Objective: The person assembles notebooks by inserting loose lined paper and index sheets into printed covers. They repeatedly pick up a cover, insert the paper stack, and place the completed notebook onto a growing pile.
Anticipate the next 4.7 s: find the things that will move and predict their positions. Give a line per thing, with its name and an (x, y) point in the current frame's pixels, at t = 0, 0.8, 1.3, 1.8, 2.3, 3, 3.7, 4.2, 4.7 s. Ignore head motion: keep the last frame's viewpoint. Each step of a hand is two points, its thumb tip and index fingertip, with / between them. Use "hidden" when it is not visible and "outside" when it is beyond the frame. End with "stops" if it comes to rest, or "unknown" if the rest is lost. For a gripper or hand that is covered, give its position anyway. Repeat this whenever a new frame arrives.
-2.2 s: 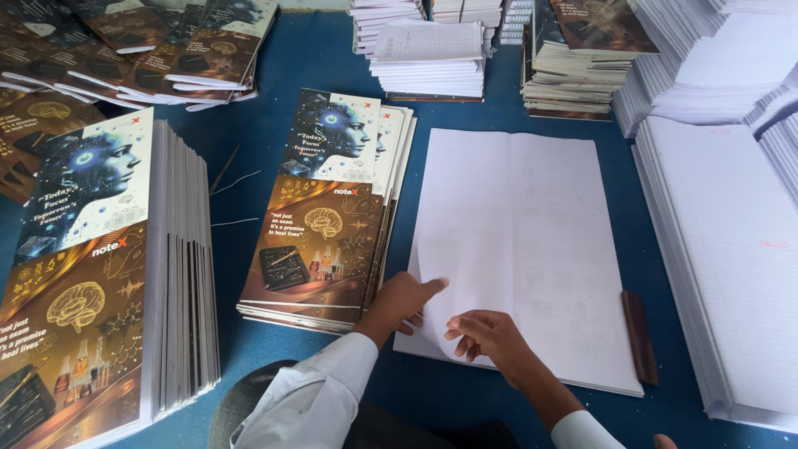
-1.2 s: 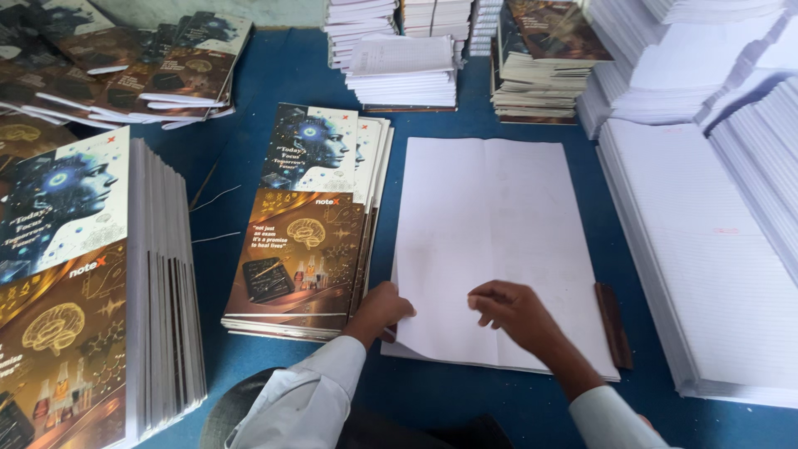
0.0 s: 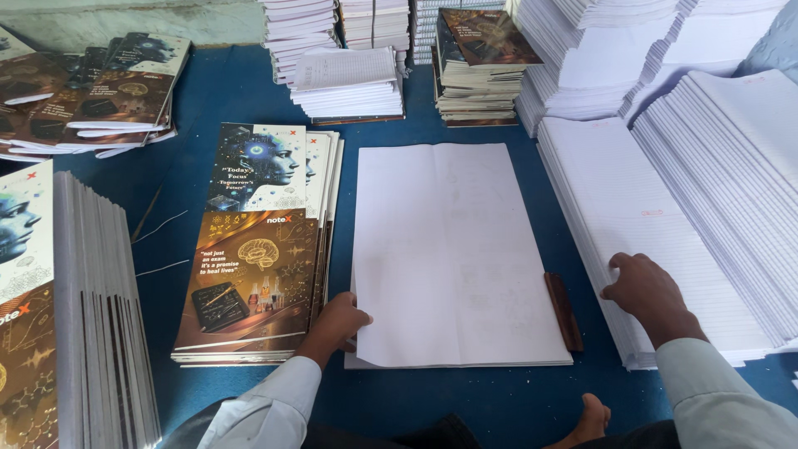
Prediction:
white index sheet: (446, 247) (452, 247) (453, 246) (451, 248) (449, 246) (443, 244) (429, 254) (423, 254) (420, 254)
folded bundle of lined paper: (623, 221) (631, 226) (628, 228) (619, 237) (611, 235) (597, 230) (513, 245) (489, 245) (484, 246)
left hand: (370, 318)/(361, 308) (366, 318)/(359, 302) (365, 319)/(357, 302) (364, 317)/(355, 301) (360, 312)/(357, 298) (359, 288)/(360, 283) (337, 295)/(333, 300) stops
right hand: (603, 294)/(615, 267) (607, 288)/(622, 268) (639, 268)/(689, 279) (622, 271)/(683, 284) (631, 270)/(663, 280) (633, 239)/(637, 235) (542, 249)/(544, 246) (516, 253)/(518, 246) (510, 253)/(513, 248)

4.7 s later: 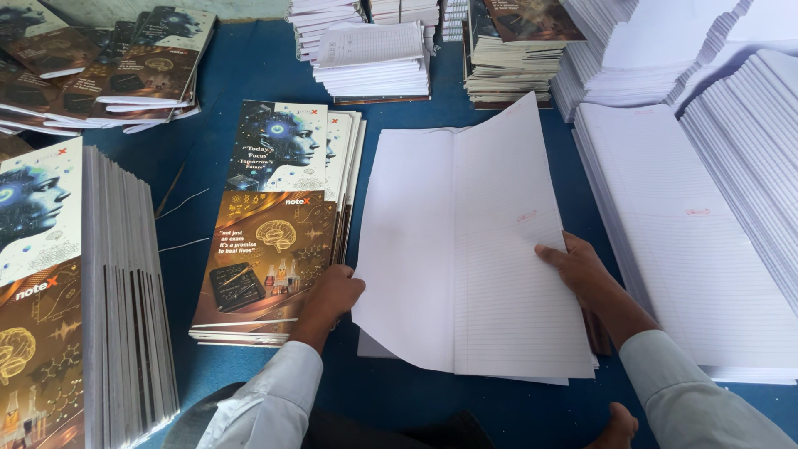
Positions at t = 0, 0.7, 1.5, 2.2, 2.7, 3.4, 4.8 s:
white index sheet: (443, 244) (442, 245) (436, 240) (493, 222) (507, 237) (506, 245) (505, 238)
folded bundle of lined paper: (512, 239) (510, 238) (504, 240) (539, 230) (553, 232) hidden hidden
left hand: (359, 284)/(354, 285) (360, 287)/(357, 289) (397, 265)/(395, 271) (525, 278)/(515, 284) (563, 300)/(551, 306) (465, 262)/(450, 254) (480, 262)/(481, 264)
right hand: (539, 247)/(543, 242) (536, 247)/(541, 242) (533, 249)/(538, 244) (536, 252)/(535, 252) (561, 226)/(537, 240) (538, 262)/(538, 265) (544, 235)/(544, 257)

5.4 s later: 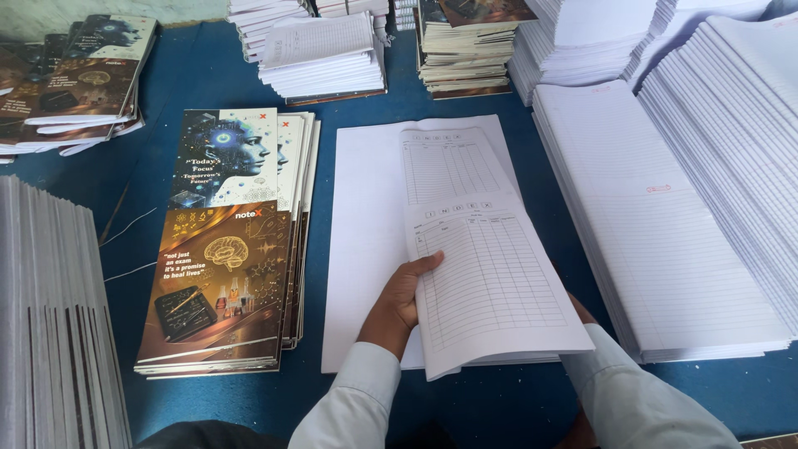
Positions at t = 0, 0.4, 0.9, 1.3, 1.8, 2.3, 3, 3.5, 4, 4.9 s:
white index sheet: (474, 232) (466, 237) (454, 249) (457, 248) (454, 247) (451, 251) (452, 244) (453, 234) (450, 233) (459, 224)
printed noteX notebook cover: (218, 222) (218, 222) (218, 222) (218, 222) (218, 222) (218, 222) (218, 222) (218, 222) (225, 219) (327, 220)
left hand: (442, 254)/(454, 256) (436, 264)/(443, 264) (427, 283)/(424, 281) (412, 285)/(416, 291) (412, 308)/(411, 297) (412, 310)/(412, 302) (389, 280)/(394, 292) (285, 272)/(252, 253) (297, 292)/(262, 274) (352, 273)/(350, 275)
right hand: (522, 261)/(514, 259) (509, 245)/(508, 250) (480, 265)/(484, 265) (481, 265)/(485, 259) (478, 273)/(483, 276) (475, 297)/(480, 301) (484, 281)/(488, 270) (484, 275)/(483, 267) (482, 273)/(480, 265) (485, 268)/(488, 257)

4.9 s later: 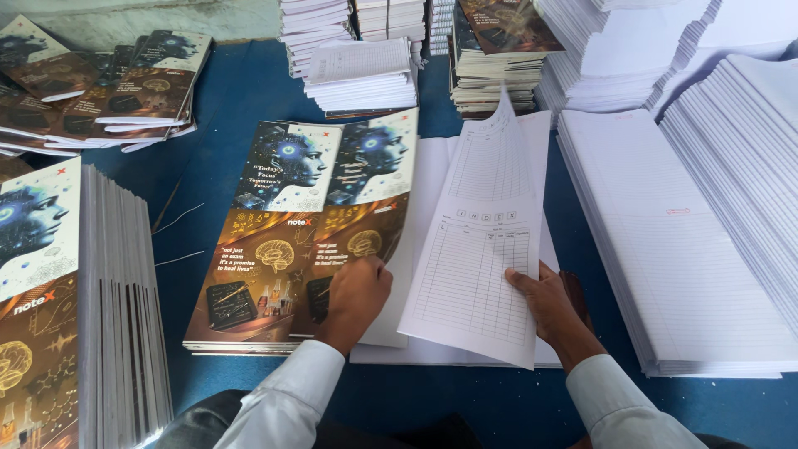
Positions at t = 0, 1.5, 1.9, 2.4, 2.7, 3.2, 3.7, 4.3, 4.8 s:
white index sheet: (484, 231) (492, 236) (502, 230) hidden hidden hidden hidden hidden hidden
printed noteX notebook cover: (362, 222) (422, 247) (436, 236) (441, 218) (441, 215) (441, 215) (441, 212) (445, 211) (440, 220)
left hand: (385, 270)/(382, 273) (387, 271)/(364, 269) (391, 263)/(385, 241) (374, 237)/(390, 236) (375, 236)/(387, 234) (373, 236)/(385, 234) (373, 234)/(390, 232) (387, 233)/(400, 229) (397, 245)/(394, 235)
right hand: (508, 272)/(510, 263) (492, 280)/(491, 275) (494, 274)/(484, 269) (488, 274)/(478, 264) (486, 276)/(476, 261) (487, 278)/(476, 265) (486, 279)/(477, 275) (501, 276)/(491, 281) (496, 263)/(487, 261)

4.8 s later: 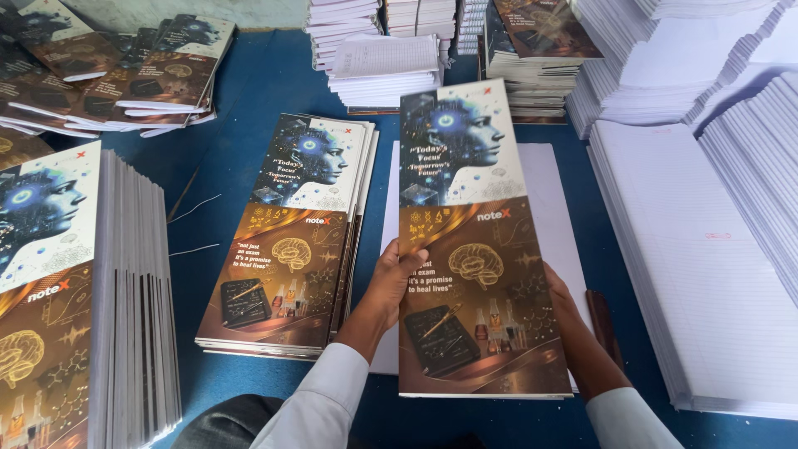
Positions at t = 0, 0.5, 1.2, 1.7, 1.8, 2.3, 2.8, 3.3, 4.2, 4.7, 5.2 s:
printed noteX notebook cover: (469, 228) (464, 265) (463, 270) (423, 251) (398, 247) (106, 202) outside outside outside outside (2, 324)
left hand: (426, 253)/(422, 242) (425, 281)/(425, 274) (424, 282)/(424, 271) (372, 265)/(372, 244) (345, 258)/(345, 237) (8, 243)/(18, 209) outside outside outside outside outside
right hand: (528, 278)/(517, 275) (531, 279)/(509, 289) (500, 296)/(497, 293) (469, 286)/(459, 278) (446, 282)/(434, 271) (185, 309)/(215, 265) (5, 398)/(38, 367) (30, 443)/(67, 380) outside/(52, 380) (43, 427)/(80, 372) (46, 419)/(90, 355)

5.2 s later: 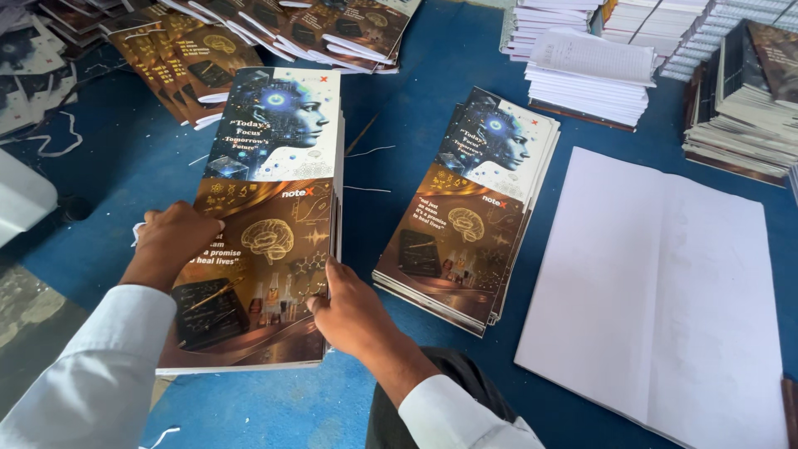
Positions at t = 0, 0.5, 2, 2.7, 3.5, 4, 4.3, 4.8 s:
printed noteX notebook cover: (264, 205) (264, 205) (296, 193) stops
left hand: (223, 225)/(194, 220) (227, 229)/(211, 194) (621, 286)/(602, 288) (559, 318)/(545, 311) (603, 311)/(583, 322) (619, 313)/(600, 322) (620, 316)/(602, 321) (624, 322)/(602, 323)
right hand: (311, 297)/(337, 256) (311, 287)/(338, 243) (740, 359)/(720, 368) (658, 378)/(657, 361) (633, 366)/(627, 361) (606, 363)/(616, 351) (609, 365)/(616, 350) (610, 368)/(623, 345)

